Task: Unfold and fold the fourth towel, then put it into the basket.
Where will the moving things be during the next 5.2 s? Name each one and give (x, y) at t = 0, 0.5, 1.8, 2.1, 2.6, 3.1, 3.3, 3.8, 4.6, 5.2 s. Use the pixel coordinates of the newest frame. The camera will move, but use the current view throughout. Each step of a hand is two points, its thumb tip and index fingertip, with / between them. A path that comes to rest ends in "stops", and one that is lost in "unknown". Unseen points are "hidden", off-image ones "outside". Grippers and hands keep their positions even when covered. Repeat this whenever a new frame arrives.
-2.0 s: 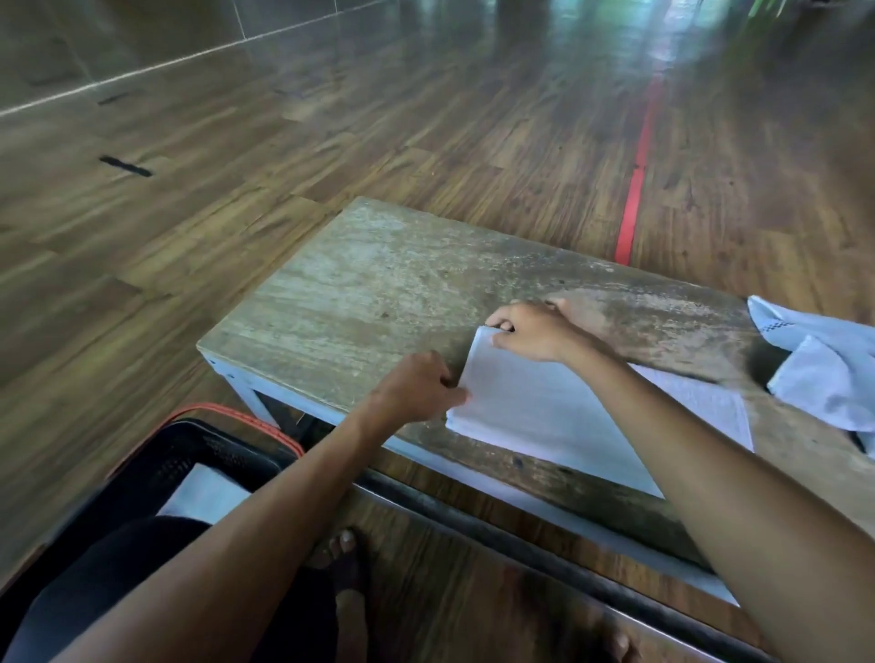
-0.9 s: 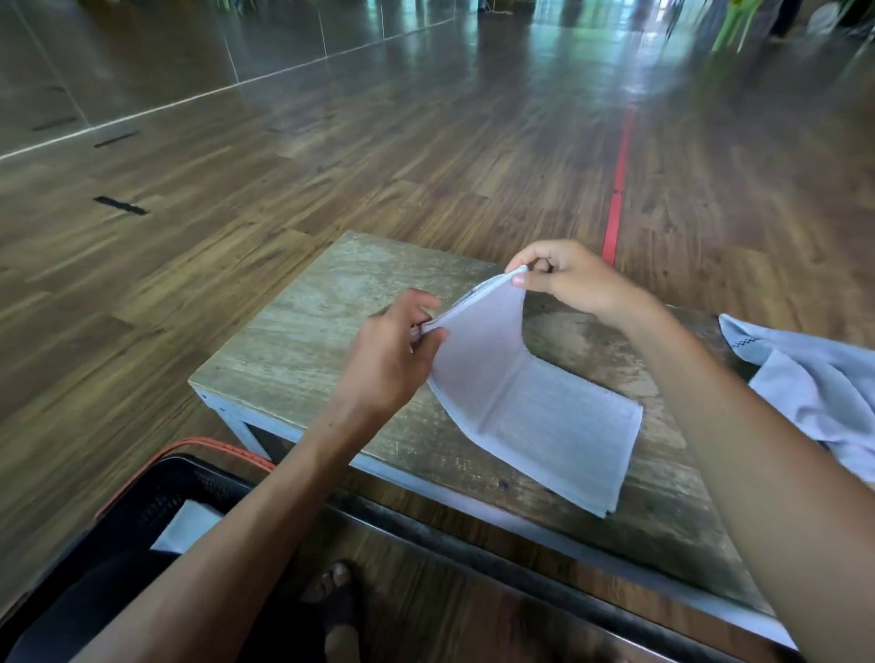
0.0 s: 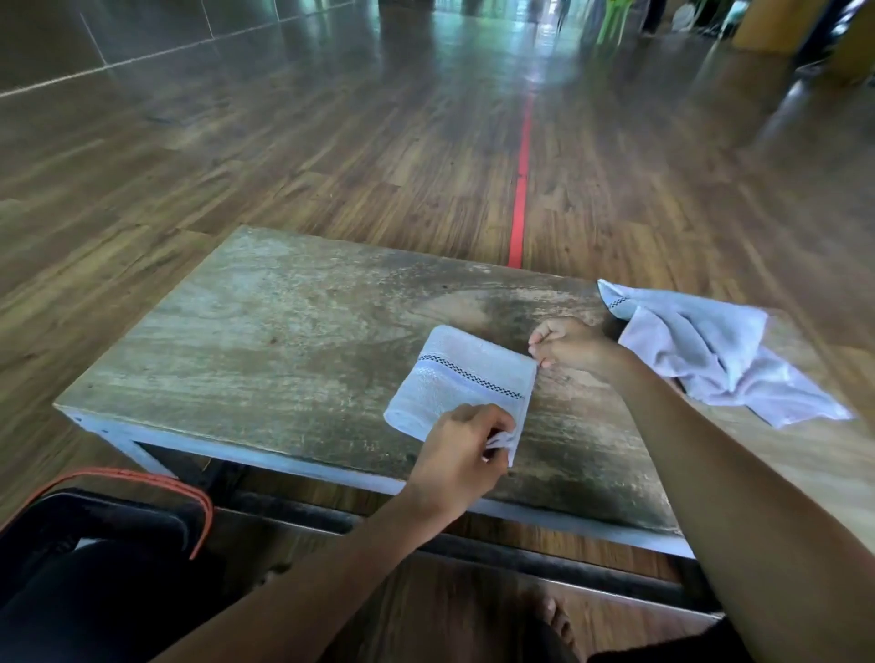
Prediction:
white towel with checkered stripe: (459, 387) (473, 392) (457, 441) (466, 451) (468, 445) (472, 436) (475, 436) (473, 436) (450, 441) (450, 441)
left hand: (495, 446)/(505, 431) (479, 408)/(479, 377) (442, 418)/(432, 386) (410, 391)/(412, 374) (404, 386)/(406, 391) (398, 380)/(404, 384) (400, 383)/(402, 388) (439, 422)/(433, 378) (392, 484)/(396, 468) (445, 516)/(445, 507)
right hand: (531, 354)/(531, 351) (516, 361)/(529, 370) (478, 439)/(488, 388) (521, 390)/(525, 366) (508, 382)/(507, 380) (501, 368)/(500, 369) (496, 366)/(504, 374) (495, 374)/(497, 364) (438, 413)/(458, 362) (412, 432)/(426, 371)

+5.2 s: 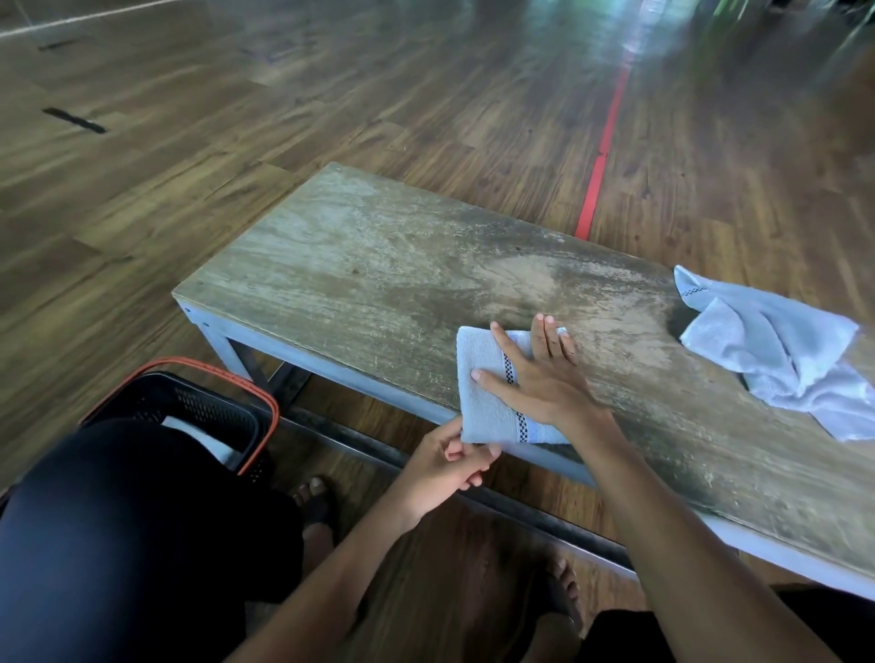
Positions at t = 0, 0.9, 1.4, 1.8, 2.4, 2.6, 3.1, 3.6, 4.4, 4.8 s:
left hand: (499, 448)/(498, 441) (480, 421)/(462, 431) (496, 376)/(487, 355) (541, 386)/(538, 342) (554, 395)/(541, 340) (554, 396)/(540, 341) (547, 392)/(538, 340) (509, 378)/(492, 333) (478, 354)/(456, 326) (485, 353)/(470, 323)
right hand: (477, 371)/(495, 321) (476, 355)/(505, 315) (604, 409)/(608, 403) (578, 432)/(577, 424) (553, 420)/(563, 433) (556, 427)/(562, 443) (574, 423)/(584, 441) (519, 368)/(537, 332) (555, 373)/(571, 384) (580, 367)/(593, 350)

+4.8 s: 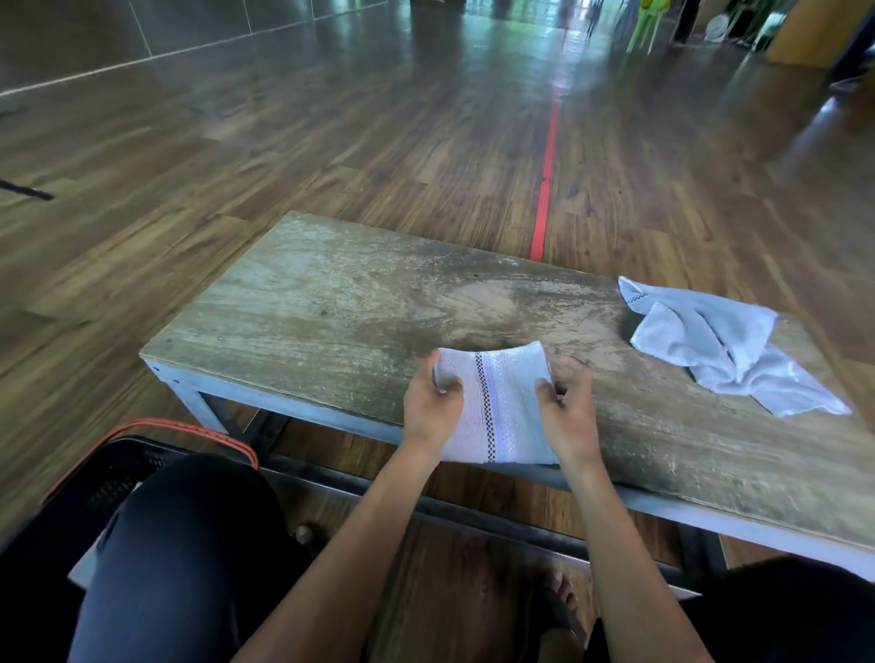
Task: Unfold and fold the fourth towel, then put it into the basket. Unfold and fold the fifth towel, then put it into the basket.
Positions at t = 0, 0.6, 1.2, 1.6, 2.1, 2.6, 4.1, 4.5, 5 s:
white towel with checkered stripe: (495, 405) (492, 415) (302, 393) outside (3, 557) (120, 528) (137, 537) stops
left hand: (454, 376)/(437, 350) (452, 393)/(444, 360) (208, 378)/(172, 316) outside outside (78, 576)/(42, 567) (45, 562)/(27, 556) outside outside
right hand: (542, 379)/(552, 362) (537, 398)/(533, 374) (381, 335)/(357, 301) (58, 409)/(8, 375) (57, 477)/(20, 469) (136, 482)/(119, 479) (107, 493)/(112, 478) (19, 416)/(51, 395) (53, 368)/(98, 332)

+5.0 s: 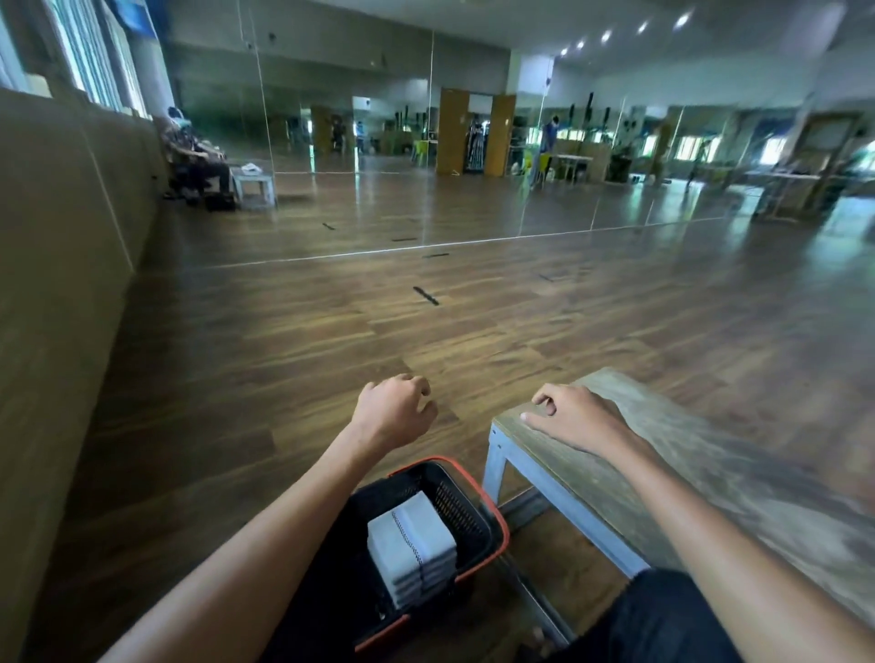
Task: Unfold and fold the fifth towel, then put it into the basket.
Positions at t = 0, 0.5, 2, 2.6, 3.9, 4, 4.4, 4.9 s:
left hand: (436, 399)/(428, 388) (607, 402)/(594, 389) outside outside outside outside (722, 532)/(723, 546) (773, 489)/(768, 495)
right hand: (522, 409)/(534, 400) (683, 434)/(701, 431) outside outside outside outside outside outside

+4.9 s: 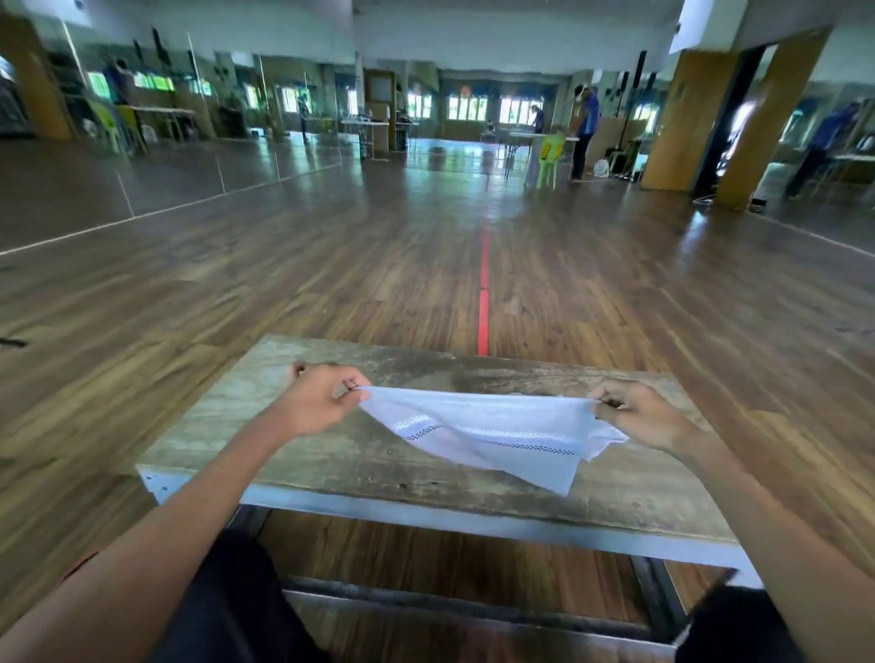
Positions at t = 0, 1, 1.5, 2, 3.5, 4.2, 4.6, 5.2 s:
white towel with checkered stripe: (492, 432) (535, 264) (518, 250) (520, 195) (462, 489) (471, 487) (473, 483) (475, 493)
left hand: (373, 390)/(372, 397) (390, 42)/(398, 75) outside/(413, 9) outside (382, 432)/(387, 439) (382, 429)/(385, 435) (392, 415)/(395, 420) (387, 422)/(390, 423)
right hand: (599, 413)/(590, 417) (778, 64)/(751, 81) (722, 36)/(711, 43) outside (546, 453)/(539, 448) (573, 444)/(566, 448) (556, 426)/(548, 429) (547, 436)/(537, 425)

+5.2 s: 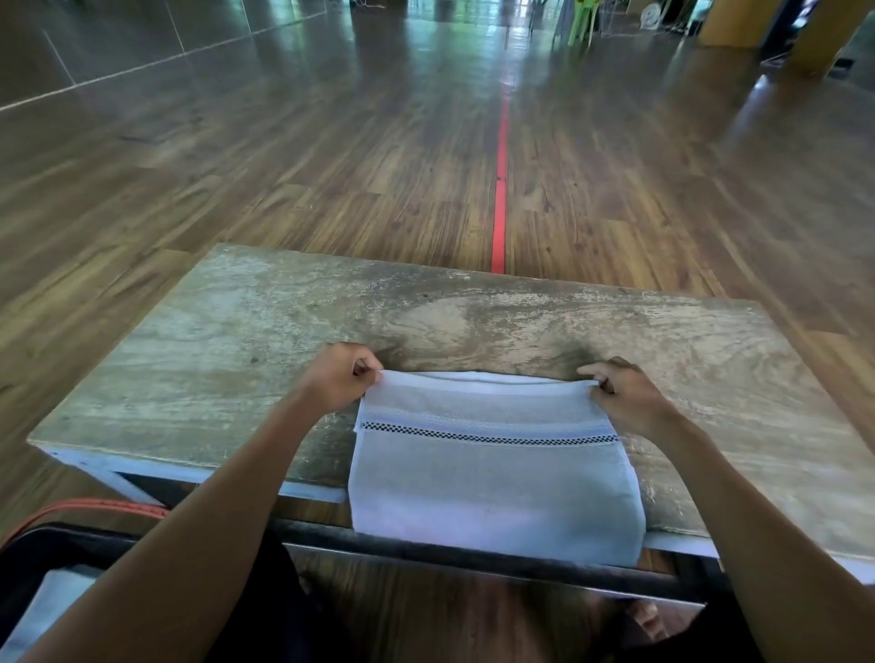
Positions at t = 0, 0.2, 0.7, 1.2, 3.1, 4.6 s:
white towel with checkered stripe: (495, 468) (495, 468) (491, 456) (504, 443) (510, 466) (503, 418)
left hand: (376, 374)/(380, 375) (377, 379)/(381, 373) (368, 353)/(378, 354) (346, 298)/(362, 283) (362, 514)/(367, 507) (393, 356)/(396, 356)
right hand: (595, 392)/(580, 374) (592, 388)/(579, 378) (608, 394)/(608, 389) (715, 366)/(713, 350) (700, 558)/(679, 537) (608, 383)/(602, 361)

